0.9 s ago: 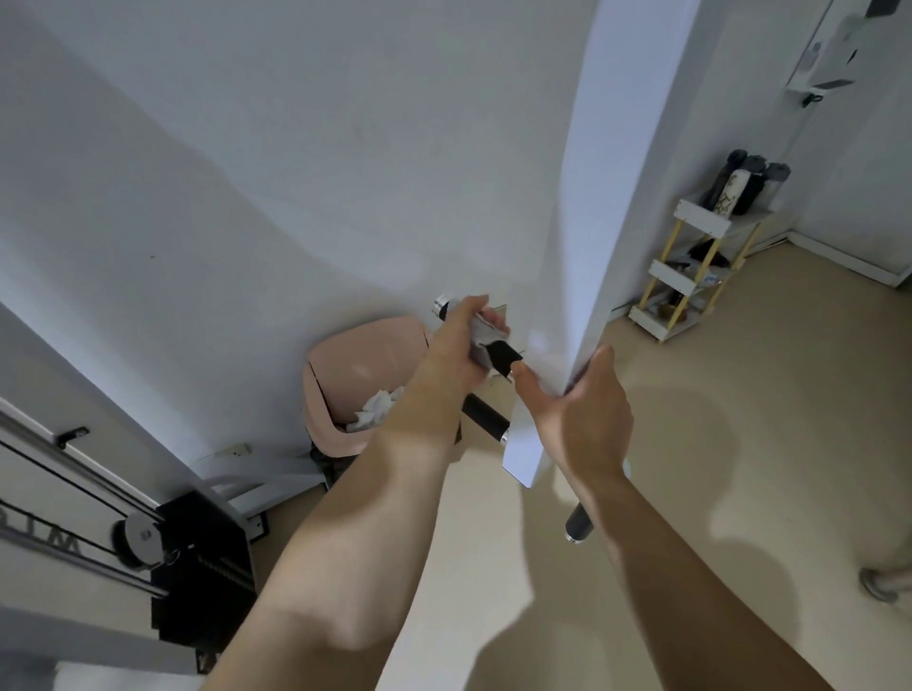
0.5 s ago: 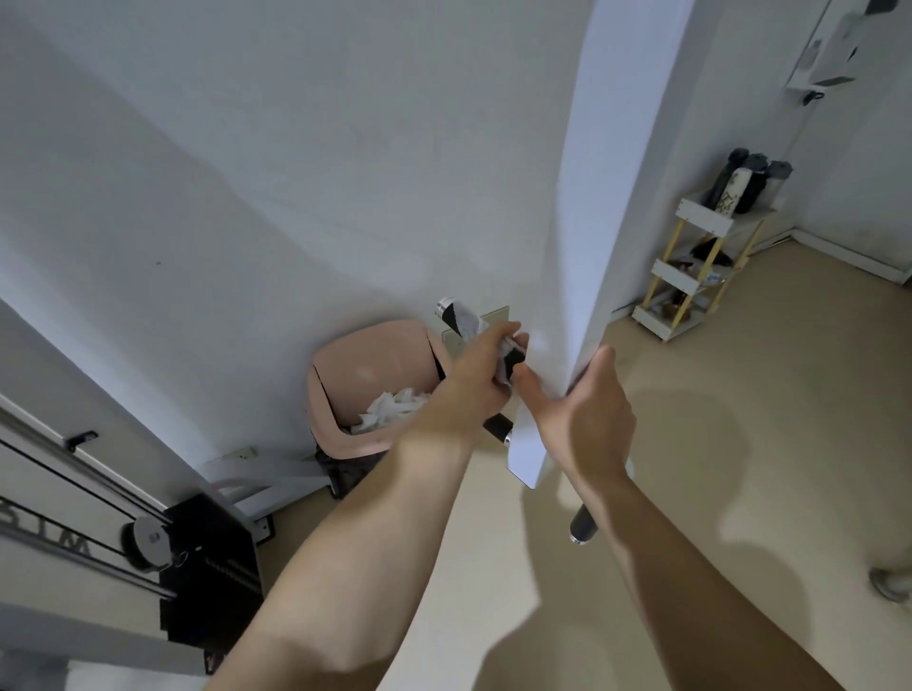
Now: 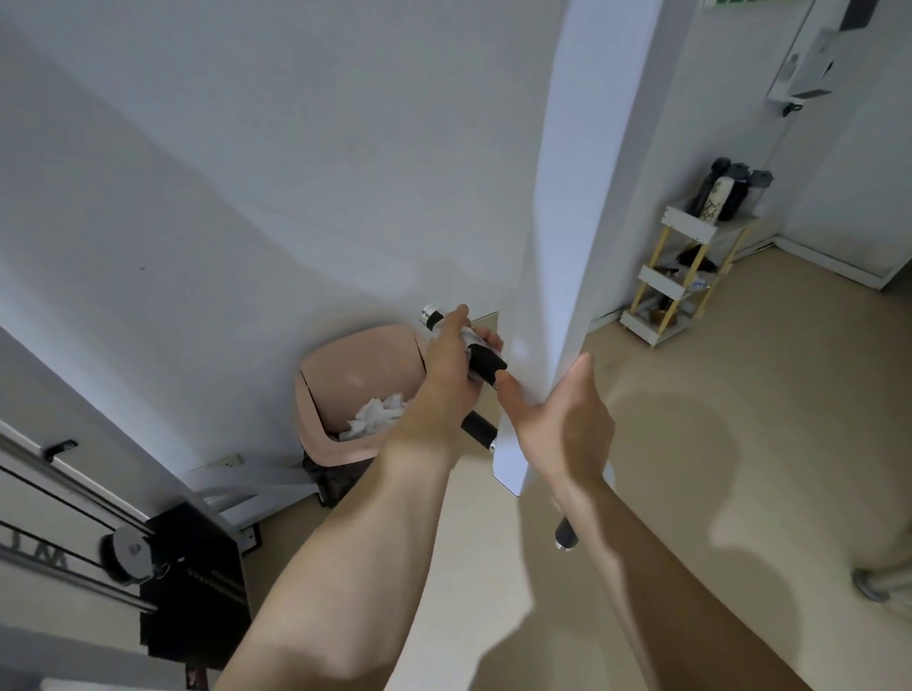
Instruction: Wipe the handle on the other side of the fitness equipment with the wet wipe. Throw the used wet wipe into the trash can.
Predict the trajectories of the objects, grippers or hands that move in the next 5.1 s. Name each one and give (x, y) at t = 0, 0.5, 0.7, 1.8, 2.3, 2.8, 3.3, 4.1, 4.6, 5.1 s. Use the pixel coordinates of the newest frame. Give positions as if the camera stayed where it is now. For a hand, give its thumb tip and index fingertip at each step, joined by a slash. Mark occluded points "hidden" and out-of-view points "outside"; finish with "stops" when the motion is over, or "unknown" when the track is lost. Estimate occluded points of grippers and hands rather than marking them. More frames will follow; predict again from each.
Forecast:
white wet wipe: (469, 339) (477, 362) (458, 341) (453, 330) (476, 346) (429, 304) (412, 340) (386, 395) (318, 443) (343, 446)
left hand: (475, 314)/(473, 329) (492, 338)/(491, 353) (451, 297)/(455, 316) (394, 290)/(441, 302) (493, 356)/(471, 354) (449, 315)/(448, 320) (472, 329)/(476, 341) (358, 376)/(363, 389) (321, 459)/(319, 466) (338, 451)/(334, 450)
right hand: (502, 373)/(559, 382) (499, 375)/(556, 382) (490, 372)/(546, 379) (496, 370)/(551, 375) (500, 366)/(558, 372) (504, 367)/(560, 373) (508, 366)/(563, 371) (480, 420)/(515, 401) (333, 452)/(332, 456) (338, 449)/(332, 443)

